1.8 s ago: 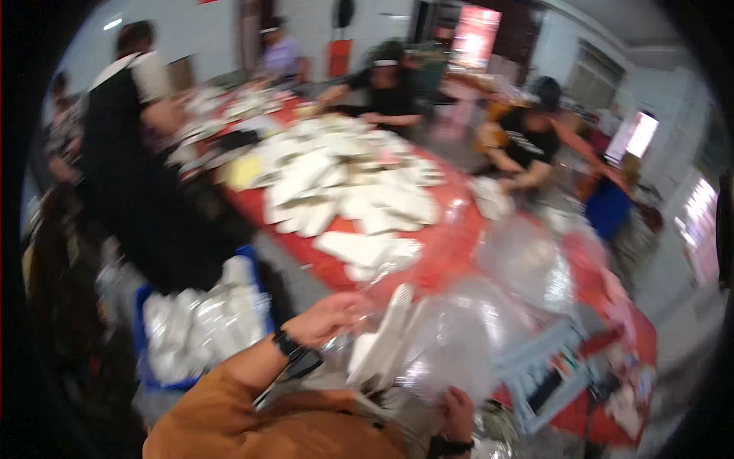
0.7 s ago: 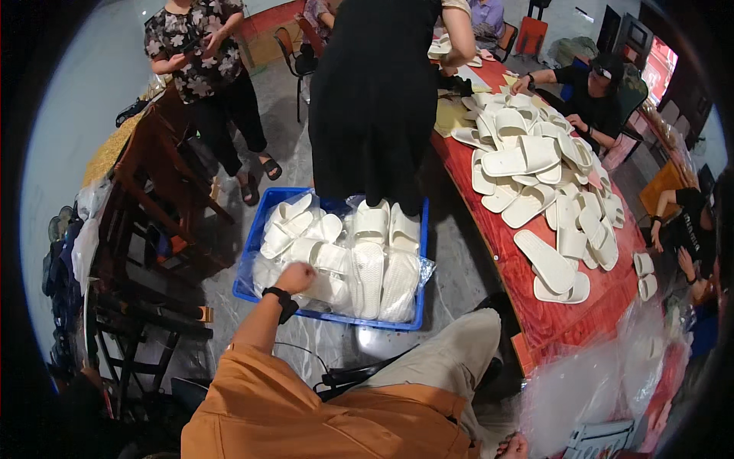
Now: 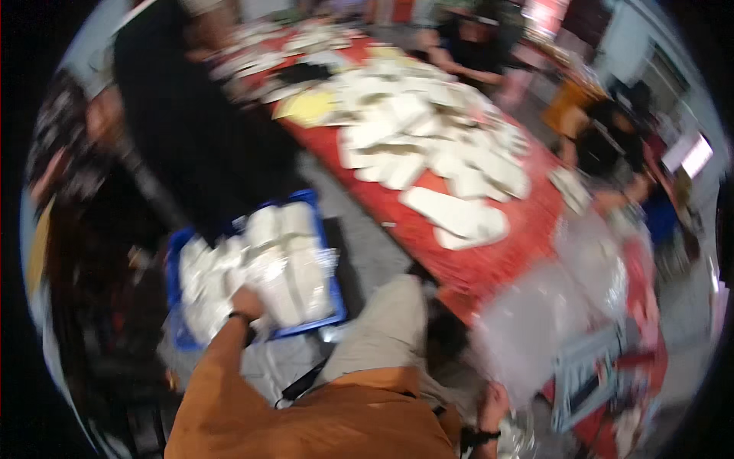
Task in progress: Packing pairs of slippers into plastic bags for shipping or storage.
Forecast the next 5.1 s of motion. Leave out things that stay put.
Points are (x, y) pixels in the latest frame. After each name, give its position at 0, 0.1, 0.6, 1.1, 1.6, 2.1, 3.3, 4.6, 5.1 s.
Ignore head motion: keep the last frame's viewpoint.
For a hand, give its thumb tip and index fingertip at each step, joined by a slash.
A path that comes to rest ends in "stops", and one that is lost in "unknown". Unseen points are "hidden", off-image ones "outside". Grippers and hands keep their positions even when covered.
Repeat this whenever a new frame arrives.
bagged pair of white slippers: (229, 281) (239, 302) stops
white slipper: (442, 211) (442, 211) (442, 211) (460, 238) (516, 352) (514, 362) (544, 358) (508, 446) (502, 414)
white slipper: (476, 229) (476, 229) (476, 229) (488, 231) (499, 334) (481, 328) (504, 363) (492, 442) (476, 421)
clear plastic bag: hidden hidden hidden hidden hidden hidden (526, 323) (519, 347) (526, 338)
left hand: (258, 305)/(252, 302) (254, 296)/(251, 293) (437, 247)/(448, 219) (480, 238)/(479, 221) (506, 294)/(535, 302) (486, 301)/(496, 309) (501, 329)/(514, 322) (503, 367)/(511, 358) (513, 358)/(513, 356)
right hand: (487, 386)/(487, 383) (484, 386)/(483, 384) (480, 391)/(482, 387) (484, 394)/(483, 389) (465, 365)/(490, 343) (519, 367)/(519, 360) (522, 365)/(526, 360) (512, 442)/(514, 437) (492, 426)/(499, 418)

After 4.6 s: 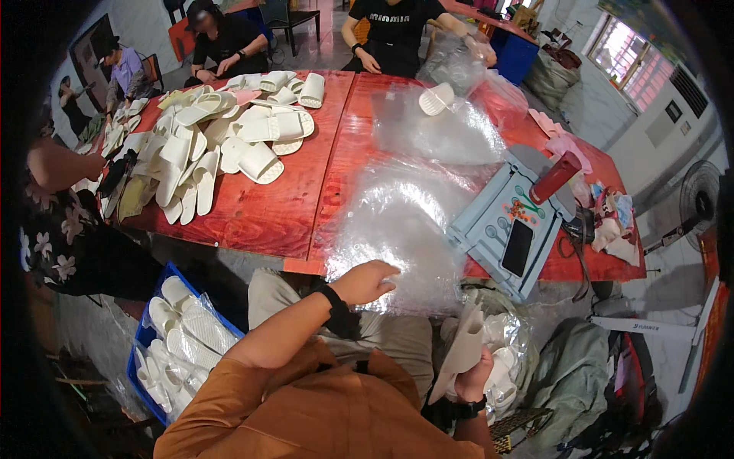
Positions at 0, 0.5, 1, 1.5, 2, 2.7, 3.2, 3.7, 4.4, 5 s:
white slipper: (468, 350) (424, 330) (449, 311) (444, 309) (419, 263) (416, 254) (413, 251) (410, 273) (422, 287) (411, 256)
white slipper: (456, 353) (410, 350) (422, 325) (429, 336) (398, 275) (378, 257) (374, 256) (375, 271) (373, 288) (373, 256)
clear plastic bag: (392, 258) (392, 246) (388, 248) (389, 253) (382, 267) (395, 266) (392, 256) (392, 272) (375, 274) (386, 254)
left hand: (391, 286)/(394, 273) (393, 272)/(394, 269) (400, 305)/(402, 298) (421, 327)/(418, 323) (441, 362)/(437, 358) (345, 299)/(332, 290) (342, 308)/(343, 311) (347, 300)/(350, 306) (329, 237)/(321, 218) (350, 242)/(360, 228)
right hand: (471, 343)/(469, 337) (424, 346)/(425, 334) (435, 333)/(448, 338) (426, 341)/(439, 335) (416, 288)/(420, 281) (419, 355)/(421, 353) (438, 307)/(447, 301) (459, 326)/(455, 329) (481, 274)/(480, 275) (460, 251)/(462, 248)

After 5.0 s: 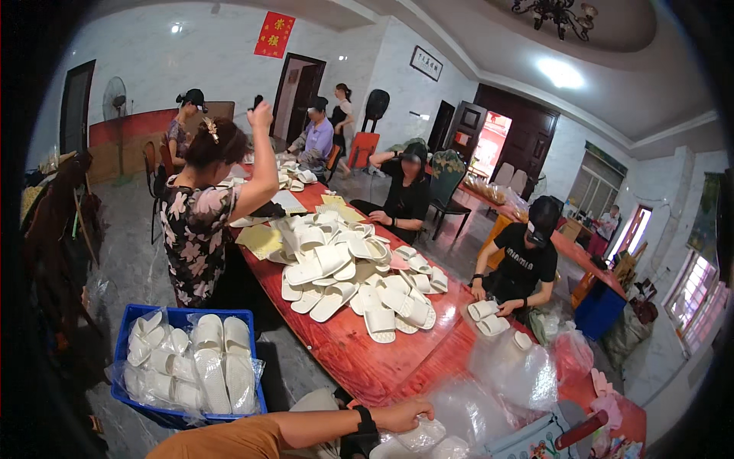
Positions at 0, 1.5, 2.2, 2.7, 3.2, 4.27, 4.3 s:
white slipper: (450, 450) outside outside (154, 258) (163, 376) (158, 385) (158, 385)
white slipper: (420, 437) outside (340, 447) (168, 253) (180, 370) stops
clear plastic bag: (430, 441) outside (334, 451) (163, 256) (170, 375) (166, 380) (166, 380)
left hand: (417, 420)/(431, 415) (397, 448)/(393, 442) (374, 436)/(379, 436) (169, 273)/(166, 263) (199, 403)/(197, 393) (215, 407)/(208, 399) (215, 407)/(209, 400)

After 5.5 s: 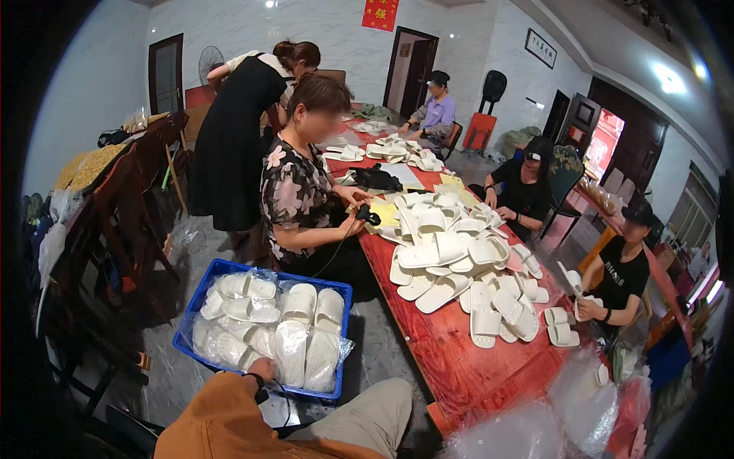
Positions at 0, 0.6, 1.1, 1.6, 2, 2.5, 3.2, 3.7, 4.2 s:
left hand: (273, 364)/(272, 366) (281, 373)/(276, 368) (283, 374)/(278, 369) (282, 373)/(277, 368) (284, 373)/(279, 368) (285, 374)/(278, 368) (283, 375)/(277, 369) (296, 322)/(295, 320) (483, 357)/(483, 339)

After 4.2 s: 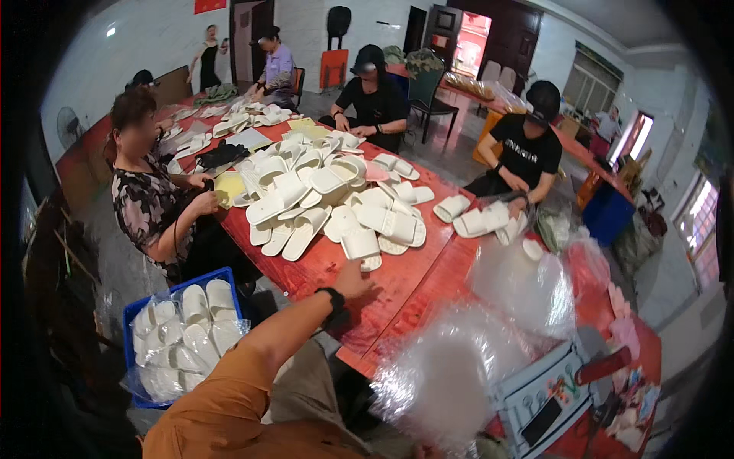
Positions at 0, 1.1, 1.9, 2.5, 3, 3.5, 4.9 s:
white slipper: (359, 243) (396, 260) (430, 320) (406, 355) (383, 386) (344, 404) (411, 387)
white slipper: (390, 224) (378, 239) (447, 329) (465, 359) (478, 381) (460, 382) (451, 398)
left hand: (375, 281)/(368, 261) (387, 246)/(399, 242) (423, 317)/(431, 301) (428, 447)/(448, 425) (369, 397)/(382, 390) (364, 420)/(383, 418) (407, 384)/(415, 373)
right hand: (420, 443)/(418, 446) (421, 440)/(420, 440) (426, 437)/(429, 435) (430, 423)/(446, 408) (435, 414)/(448, 399) (436, 398)/(445, 384) (458, 407)/(471, 398)

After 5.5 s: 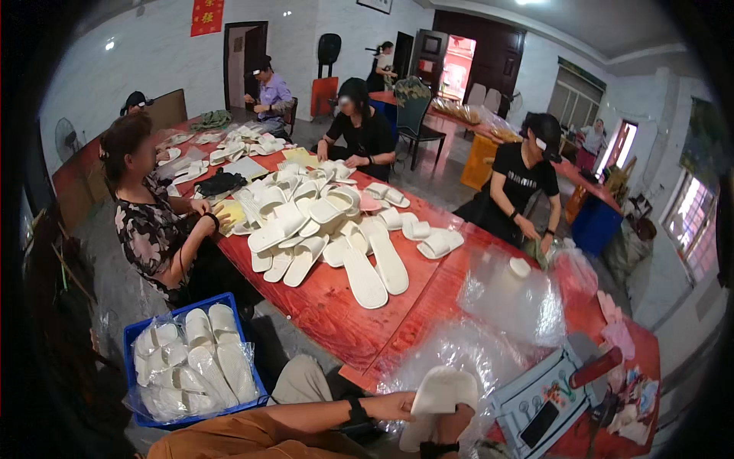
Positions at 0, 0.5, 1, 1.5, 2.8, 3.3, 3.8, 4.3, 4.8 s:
white slipper: (431, 407) outside outside outside (421, 404) (411, 400) (422, 398) (420, 407) (414, 403)
white slipper: (459, 396) (487, 454) outside (466, 457) (458, 408) (452, 403) (458, 404) (453, 416) (446, 414)
clear plastic bag: (442, 361) (440, 389) (441, 394) (449, 395) (436, 394) (433, 403) (438, 411) (438, 406) (434, 398)
left hand: (417, 418)/(432, 404) (415, 407)/(420, 406) (425, 393)/(423, 393) (428, 422)/(450, 405) (406, 456)/(425, 446) outside outside (371, 425)/(365, 411) (372, 421)/(375, 424)
right hand: (447, 397)/(453, 392) outside/(486, 450) outside outside/(461, 452) (430, 419)/(438, 416) (429, 415)/(436, 413) (425, 411)/(435, 406) outside (439, 452)/(434, 453)

